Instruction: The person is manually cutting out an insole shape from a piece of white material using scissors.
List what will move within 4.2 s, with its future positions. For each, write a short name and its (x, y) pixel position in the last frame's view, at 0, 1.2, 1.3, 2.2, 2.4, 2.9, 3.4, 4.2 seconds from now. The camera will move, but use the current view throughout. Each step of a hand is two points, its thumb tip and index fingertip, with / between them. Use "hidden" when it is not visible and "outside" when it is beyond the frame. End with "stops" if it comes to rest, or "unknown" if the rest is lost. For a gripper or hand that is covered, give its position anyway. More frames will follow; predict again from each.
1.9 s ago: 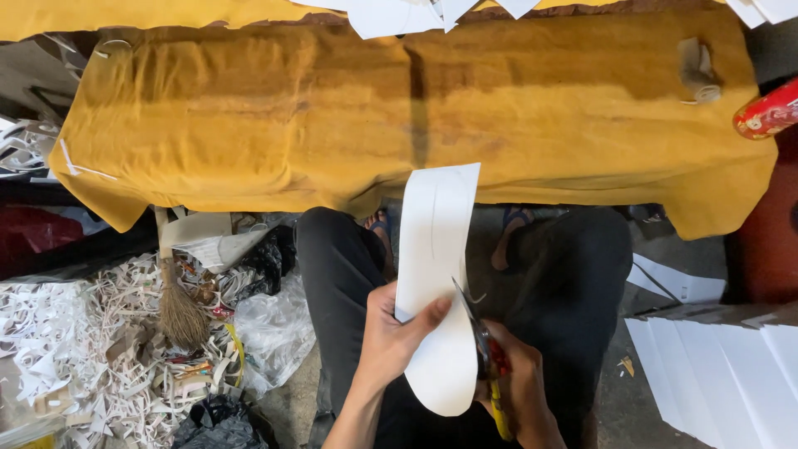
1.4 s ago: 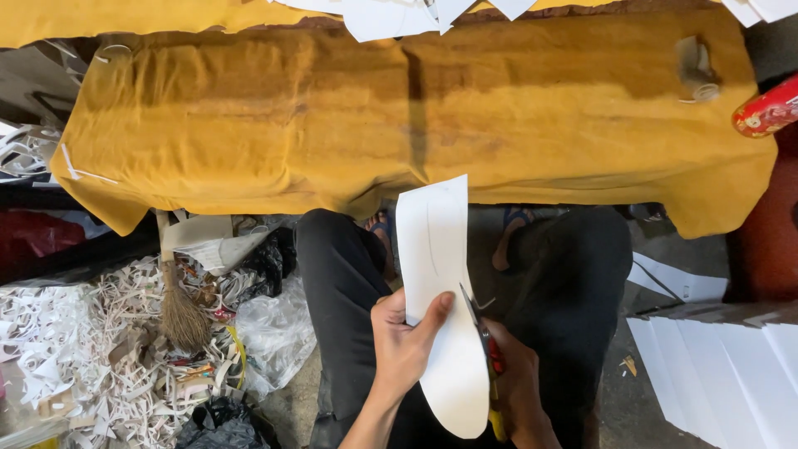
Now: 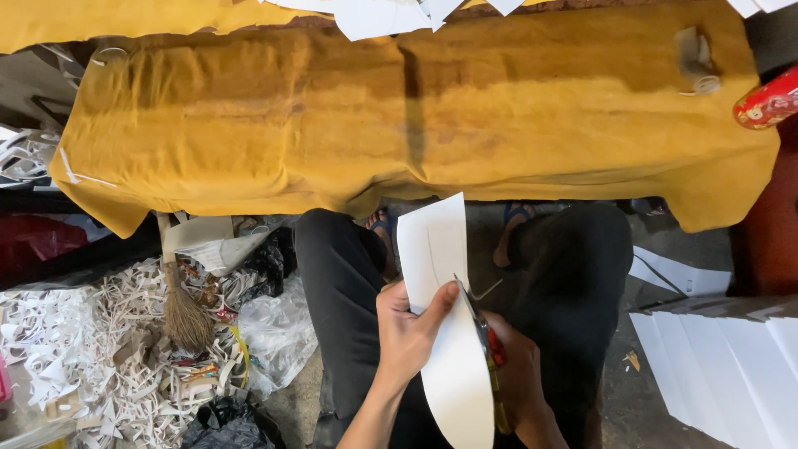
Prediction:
white insole piece: (446, 318) (453, 322) (453, 322) (460, 340) (455, 340) (456, 349) (448, 354) (431, 344)
left hand: (456, 289)/(455, 296) (463, 293)/(462, 298) (456, 289)/(456, 281) (457, 284)/(456, 280) (452, 277)/(452, 289) (461, 291)/(461, 296) (464, 292)/(465, 296) (459, 310)/(455, 316)
right hand: (467, 359)/(471, 318) (466, 347)/(464, 327) (466, 349)/(462, 324) (477, 349)/(472, 324) (479, 351)/(473, 325) (476, 351)/(477, 322) (460, 362)/(475, 318) (465, 378)/(482, 324)

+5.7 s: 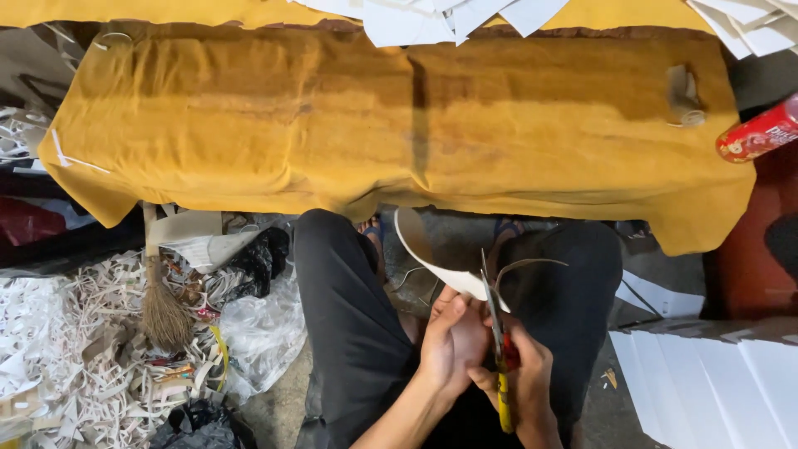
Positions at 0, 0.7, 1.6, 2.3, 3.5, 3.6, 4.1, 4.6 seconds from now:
white insole piece: (443, 271) (409, 296) (405, 298) (404, 289) (397, 274) (396, 270) (399, 262) (401, 258)
left hand: (466, 303)/(477, 278) (469, 302)/(453, 289) (467, 304)/(452, 291) (463, 308)/(454, 288) (460, 320)/(454, 288) (461, 320)/(454, 285) (461, 318)/(457, 285) (459, 312)/(456, 278)
right hand: (459, 369)/(488, 323) (456, 379)/(475, 324) (458, 380)/(478, 320) (461, 380)/(480, 327) (470, 379)/(495, 328) (470, 380)/(496, 328) (475, 379)/(504, 325) (470, 384)/(502, 323)

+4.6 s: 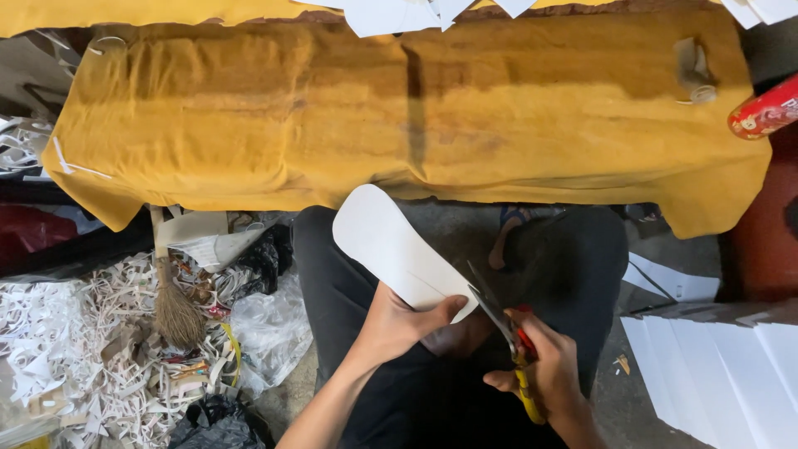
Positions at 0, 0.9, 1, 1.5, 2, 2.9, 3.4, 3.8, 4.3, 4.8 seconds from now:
scissors with red and yellow handles: (512, 337) (509, 333) (525, 322) (506, 270) (496, 273) (493, 271) (490, 270) (486, 274) (505, 265) (519, 267)
white insole piece: (399, 253) (407, 254) (404, 251) (364, 187) (290, 108) (269, 94) (247, 90) (227, 113) stops
left hand: (459, 308)/(456, 273) (462, 304)/(459, 270) (456, 288)/(458, 246) (377, 253)/(406, 232) (297, 157)/(278, 99) (261, 136)/(237, 104) (270, 131)/(260, 130) outside outside outside
right hand: (474, 378)/(507, 317) (473, 365)/(502, 314) (507, 349)/(508, 309) (485, 281)/(489, 269) (476, 291)/(482, 269) (472, 286)/(478, 270) (470, 285)/(477, 268) (466, 291)/(474, 267) (486, 272)/(483, 265) (495, 279)/(497, 262)

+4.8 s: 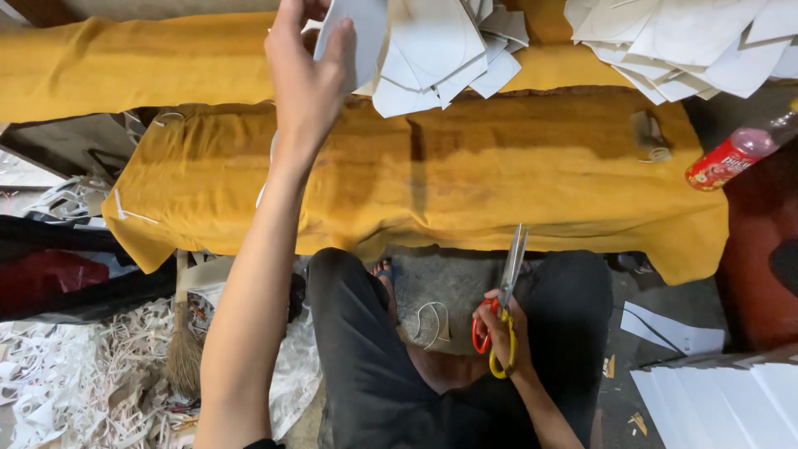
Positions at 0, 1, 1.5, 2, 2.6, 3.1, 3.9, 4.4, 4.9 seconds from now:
scissors with red and yellow handles: (504, 299) (523, 299) (494, 317) (500, 318) (480, 364) stops
white sheet with traced insole outline: (359, 40) (439, 293) (396, 319) (446, 340) (430, 325) (435, 323) (444, 327) stops
left hand: (346, 26)/(335, 0) (387, 329)/(410, 314) (438, 326)/(431, 313) (454, 341)/(454, 326) (437, 315)/(437, 310) (443, 316)/(439, 311) (451, 314)/(452, 320) (449, 313)/(450, 318) (455, 323)/(457, 323)
right hand: (483, 309)/(485, 296) (484, 308)/(493, 295) (463, 330)/(469, 317) (470, 330)/(471, 302) (446, 392)/(473, 346) (445, 389)/(475, 344) (443, 386)/(472, 346) (446, 383)/(474, 345) (447, 390)/(474, 347)

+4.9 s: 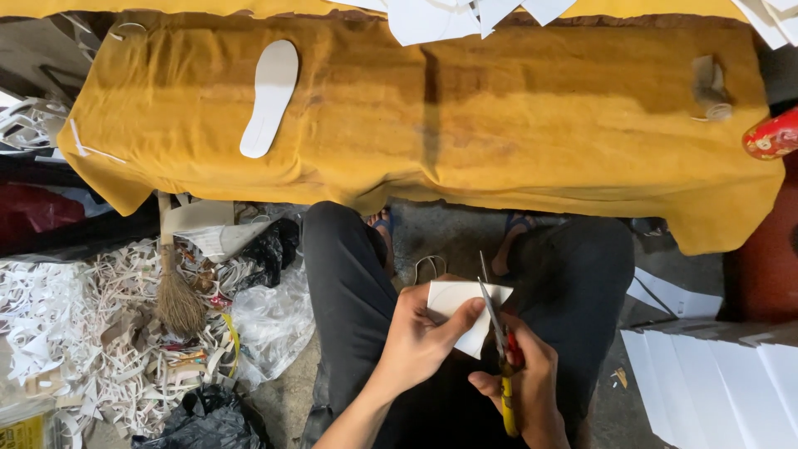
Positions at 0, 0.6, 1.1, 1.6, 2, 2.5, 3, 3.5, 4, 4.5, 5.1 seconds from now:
scissors with red and yellow handles: (503, 343) (508, 346) (516, 347) (522, 344) (520, 345) (512, 338) (522, 332) (516, 335) stops
white sheet with traced insole outline: (468, 312) (465, 317) (452, 319) (457, 319) (454, 313) (446, 303) (464, 256) (429, 285) (434, 290) (417, 295) (405, 285)
left hand: (479, 308)/(481, 307) (481, 320)/(483, 317) (468, 325)/(475, 317) (473, 329)/(464, 322) (465, 331)/(467, 307) (426, 361)/(392, 343) (478, 307)/(489, 282) (494, 308)/(468, 260) (485, 302)/(456, 261) (490, 313)/(476, 291) (477, 305)/(471, 289)
right hand: (462, 375)/(491, 319) (471, 386)/(497, 316) (480, 388)/(512, 330) (480, 389)/(517, 328) (481, 389)/(517, 327) (473, 375)/(509, 317) (478, 372)/(520, 312) (469, 377)/(511, 310) (468, 377)/(503, 319) (467, 381)/(505, 316) (471, 385)/(497, 317)

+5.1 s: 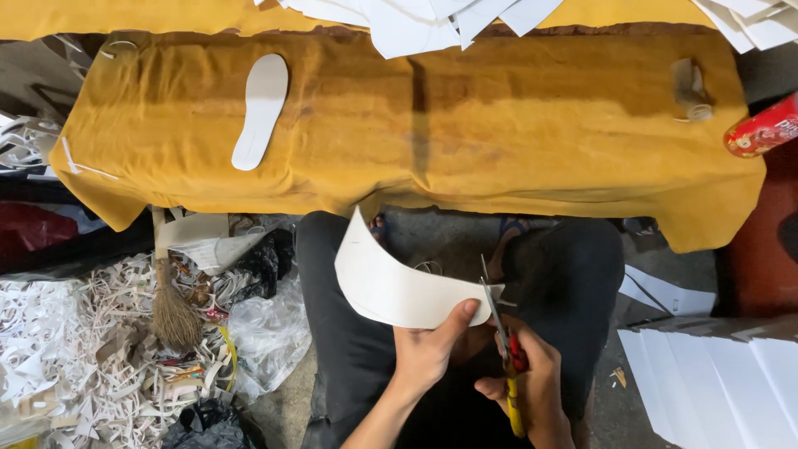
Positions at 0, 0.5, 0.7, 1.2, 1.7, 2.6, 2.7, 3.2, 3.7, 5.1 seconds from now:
scissors with red and yellow handles: (506, 344) (510, 344) (511, 347) (511, 345) (523, 352) (513, 354) (514, 354) (509, 353) (507, 356) (490, 342)
white sheet with traced insole outline: (399, 291) (392, 284) (396, 272) (376, 272) (395, 259) (408, 258) (407, 256) (411, 246) (424, 259) (418, 251)
left hand: (469, 309)/(464, 294) (468, 316)/(462, 291) (463, 311)/(457, 290) (464, 316)/(460, 298) (466, 319)/(461, 288) (461, 313)/(452, 276) (461, 311)/(453, 276) (456, 310)/(456, 295) (431, 289)/(431, 275) (447, 294)/(437, 271)
right hand: (466, 389)/(491, 322) (472, 385)/(499, 322) (470, 387)/(500, 328) (474, 390)/(503, 323) (487, 392)/(517, 333) (480, 394)/(508, 338) (478, 391)/(510, 338) (470, 400)/(502, 331) (473, 393)/(502, 342) (465, 395)/(479, 325)

